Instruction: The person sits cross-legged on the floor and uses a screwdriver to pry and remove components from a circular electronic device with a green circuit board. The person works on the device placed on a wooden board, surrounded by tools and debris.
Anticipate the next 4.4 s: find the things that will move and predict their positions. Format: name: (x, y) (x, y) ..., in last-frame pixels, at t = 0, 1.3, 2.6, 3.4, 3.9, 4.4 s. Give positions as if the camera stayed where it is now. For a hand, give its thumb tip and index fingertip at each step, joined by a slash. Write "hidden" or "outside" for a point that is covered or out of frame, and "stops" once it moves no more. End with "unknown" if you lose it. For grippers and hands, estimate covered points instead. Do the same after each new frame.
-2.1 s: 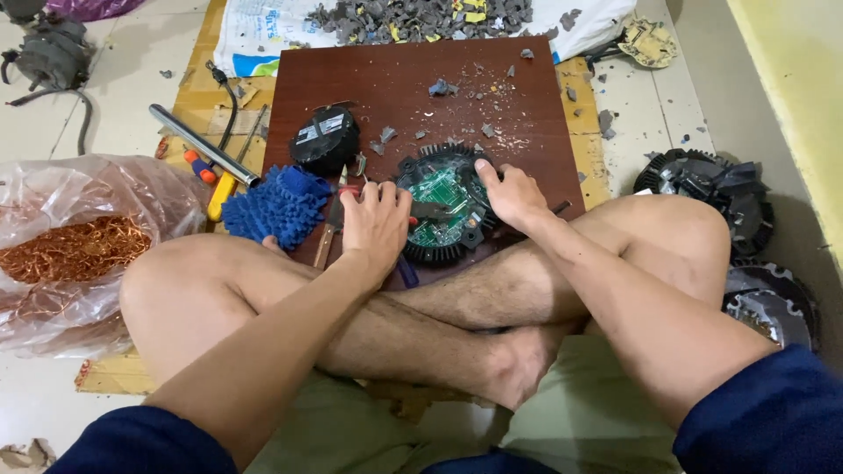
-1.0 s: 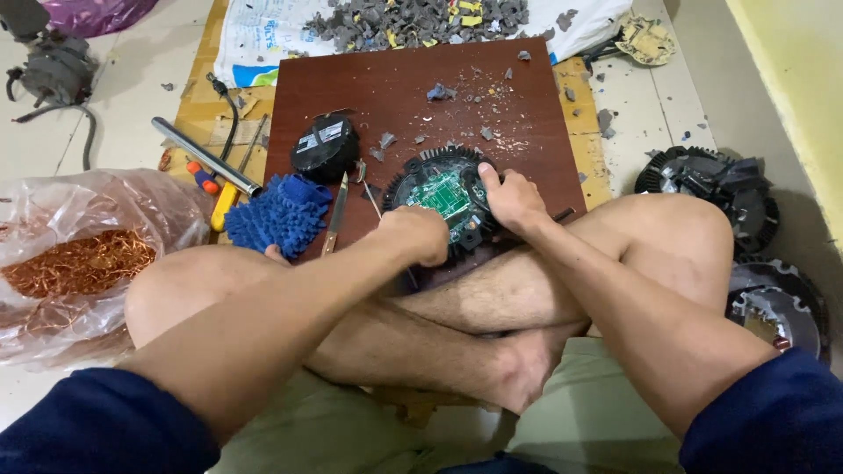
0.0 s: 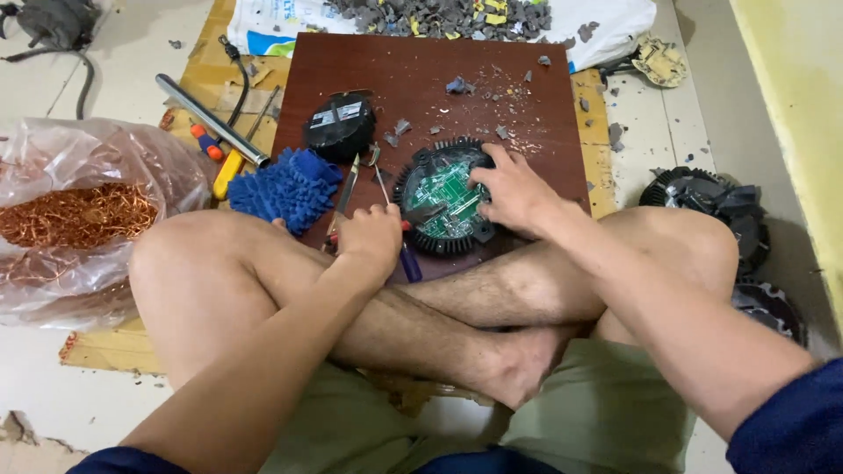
red and black handled pliers: (389, 228) (391, 232) (391, 226) (418, 220) (405, 238) (447, 243)
left hand: (386, 227)/(385, 217) (393, 231)/(393, 226) (397, 223)/(393, 219) (423, 222)/(416, 218) (427, 228)/(417, 228) (456, 245)/(451, 258)
right hand: (481, 212)/(472, 185) (471, 222)/(480, 202) (477, 179)/(507, 140) (504, 172)/(514, 189) (508, 167)/(523, 183) (506, 158)/(517, 182)

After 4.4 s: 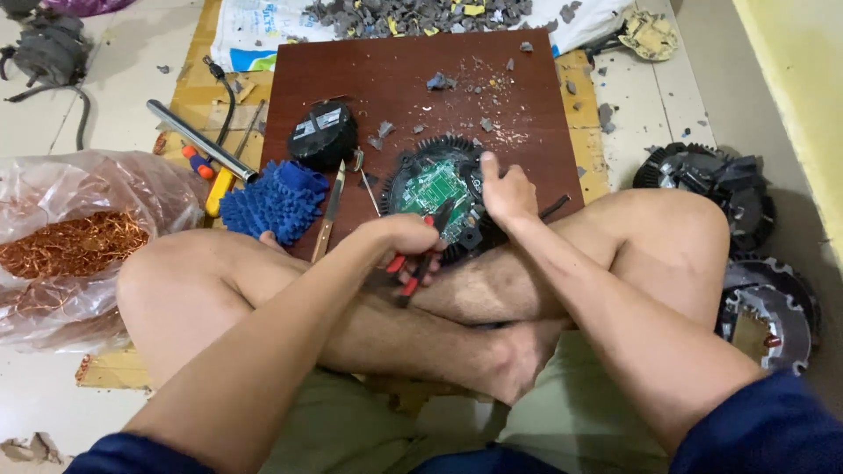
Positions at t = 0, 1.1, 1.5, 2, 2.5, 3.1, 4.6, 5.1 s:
round black finned device with green circuit board: (440, 196) (444, 188) (436, 196) (461, 179) (462, 179) (457, 181) (460, 177) (483, 166)
red and black handled pliers: (424, 246) (370, 207) (338, 183) (328, 209) stops
blue handled screwdriver: (377, 211) (377, 211) (377, 211) (384, 237) (379, 255) (372, 248) hidden (415, 259)
left hand: (443, 245)/(439, 258) (363, 217)/(359, 202) (342, 194)/(333, 189) (405, 240)/(380, 222) (414, 247)/(424, 235) (414, 235)/(425, 229) (449, 247)/(452, 253) (455, 263)/(455, 261)
right hand: (486, 153)/(503, 175) (524, 114)/(537, 138) (447, 197)/(479, 191) (490, 181)/(510, 169) (498, 181)/(515, 168) (490, 186)/(508, 171) (489, 147)/(506, 144) (518, 147)/(531, 145)

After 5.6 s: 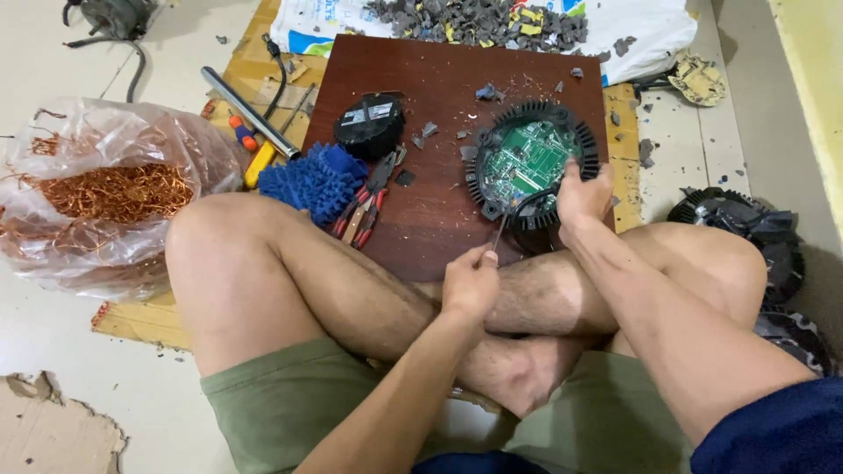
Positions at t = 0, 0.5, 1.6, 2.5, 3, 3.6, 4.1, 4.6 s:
round black finned device with green circuit board: (532, 169) (511, 172) (524, 187) (538, 180) (516, 190) (531, 178) (522, 183) (517, 181)
blue handled screwdriver: (493, 245) (462, 222) (463, 230) (508, 248) (465, 238) (504, 243) (470, 240) (479, 248)
left hand: (499, 255)/(502, 249) (460, 234)/(472, 242) (457, 226)/(463, 228) (513, 260)/(507, 246) (460, 247)/(467, 240) (509, 257)/(502, 242) (463, 251)/(467, 244) (482, 261)/(479, 248)
right hand: (571, 159)/(584, 167) (532, 124)/(563, 130) (554, 142)/(565, 159) (564, 136)/(581, 166) (539, 141)/(554, 157) (557, 132)/(578, 157) (560, 139)/(577, 165) (552, 136)/(565, 166)

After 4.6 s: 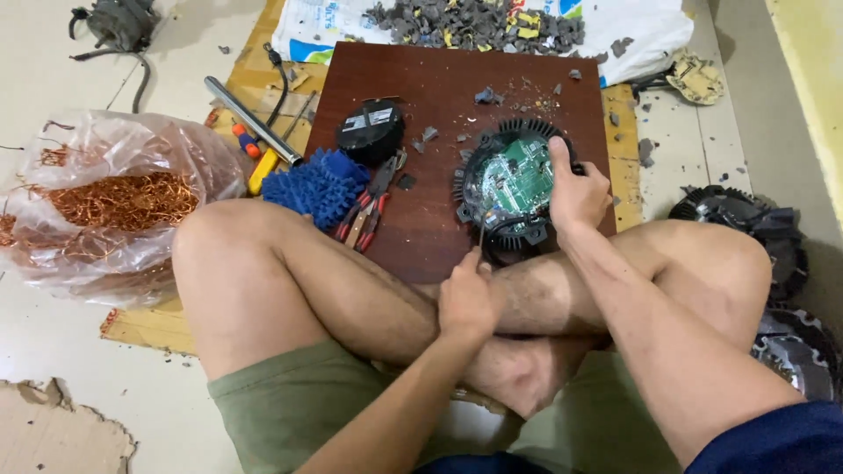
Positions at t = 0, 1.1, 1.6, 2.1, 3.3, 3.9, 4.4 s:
red and black handled pliers: (373, 199) (373, 199) (373, 199) (373, 199) (373, 199) (389, 181) (447, 190)
blue handled screwdriver: (479, 252) (443, 222) (472, 216) (472, 228) (415, 207) (467, 250) (467, 250)
left hand: (482, 264)/(479, 251) (437, 234)/(453, 226) (462, 237)/(459, 240) (469, 236)/(474, 231) (412, 226)/(403, 212) (376, 187)/(355, 188) (435, 191)/(432, 185)
right hand: (548, 140)/(563, 169) (550, 138)/(565, 163) (541, 153)/(572, 134) (563, 176)/(582, 136) (561, 175)/(579, 139) (564, 177)/(582, 145) (564, 177)/(582, 145)

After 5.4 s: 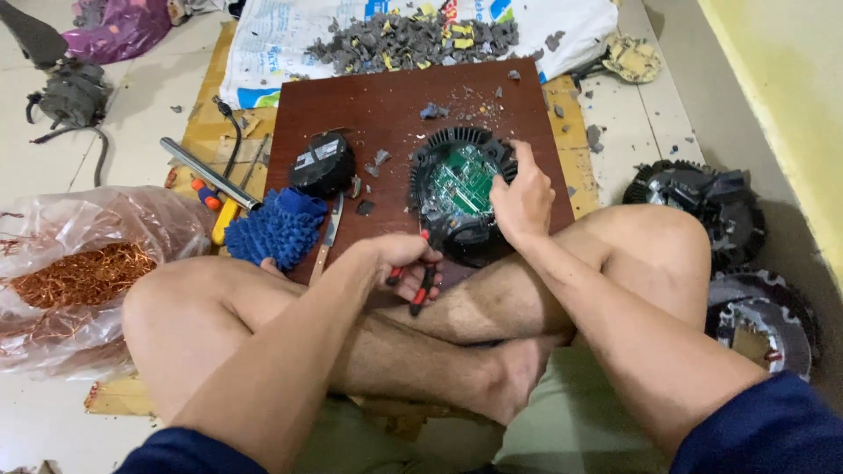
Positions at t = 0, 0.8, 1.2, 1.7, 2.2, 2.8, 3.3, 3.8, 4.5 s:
round black finned device with green circuit board: (464, 188) (459, 184) (465, 186) (456, 184) (457, 200) (453, 204) (449, 201) (466, 194) (491, 178)
red and black handled pliers: (423, 259) (446, 245) (439, 257) (404, 264) (390, 227) (382, 244) (414, 246) (399, 265) (407, 233)
left hand: (441, 255)/(441, 269) (449, 226)/(457, 227) (454, 240)/(462, 253) (423, 256)/(416, 258) (375, 229)/(371, 219) (391, 247)/(388, 227) (418, 259)/(406, 257) (420, 258)/(418, 260) (400, 245)/(412, 215)
right hand: (502, 177)/(509, 144) (496, 183)/(509, 153) (499, 183)/(510, 157) (486, 171)/(502, 153) (484, 177)/(494, 164) (481, 183)/(491, 175) (479, 182)/(491, 176) (504, 176)/(522, 170) (488, 203)/(480, 213)

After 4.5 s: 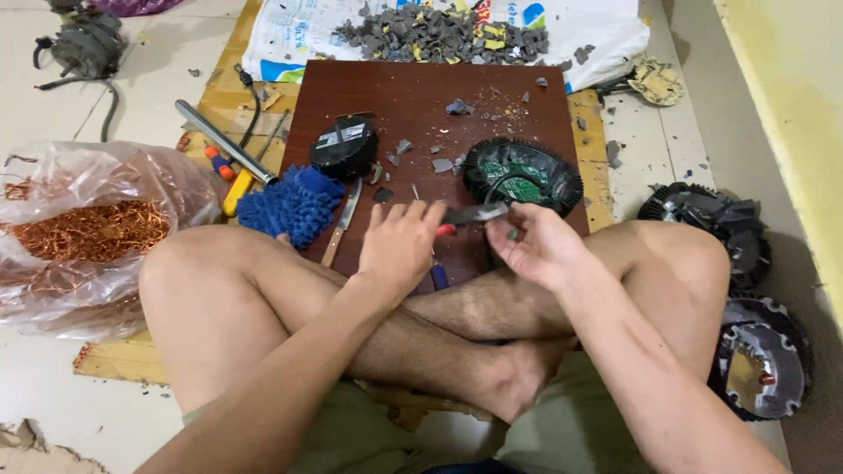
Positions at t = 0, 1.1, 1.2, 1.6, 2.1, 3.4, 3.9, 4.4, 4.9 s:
round black finned device with green circuit board: (522, 179) (519, 185) (525, 174) (525, 176) (509, 182) (502, 188) stops
red and black handled pliers: (441, 224) (376, 238) stops
blue handled screwdriver: (431, 250) (431, 250) (437, 239) (427, 216) (426, 251) (443, 236) (454, 253) (446, 260) (443, 259)
left hand: (423, 236)/(439, 207) (421, 240)/(409, 231) (446, 264)/(423, 252) (420, 232)/(424, 234) (426, 248)/(435, 238) (434, 241)/(440, 230) (438, 259)/(445, 250) (431, 263)/(435, 253) (440, 250)/(441, 245)
right hand: (516, 204)/(505, 213) (548, 192)/(548, 203) (551, 172)/(568, 177) (565, 174)/(578, 162) (542, 179)/(548, 160) (546, 186)/(555, 163) (544, 186)/(552, 160) stops

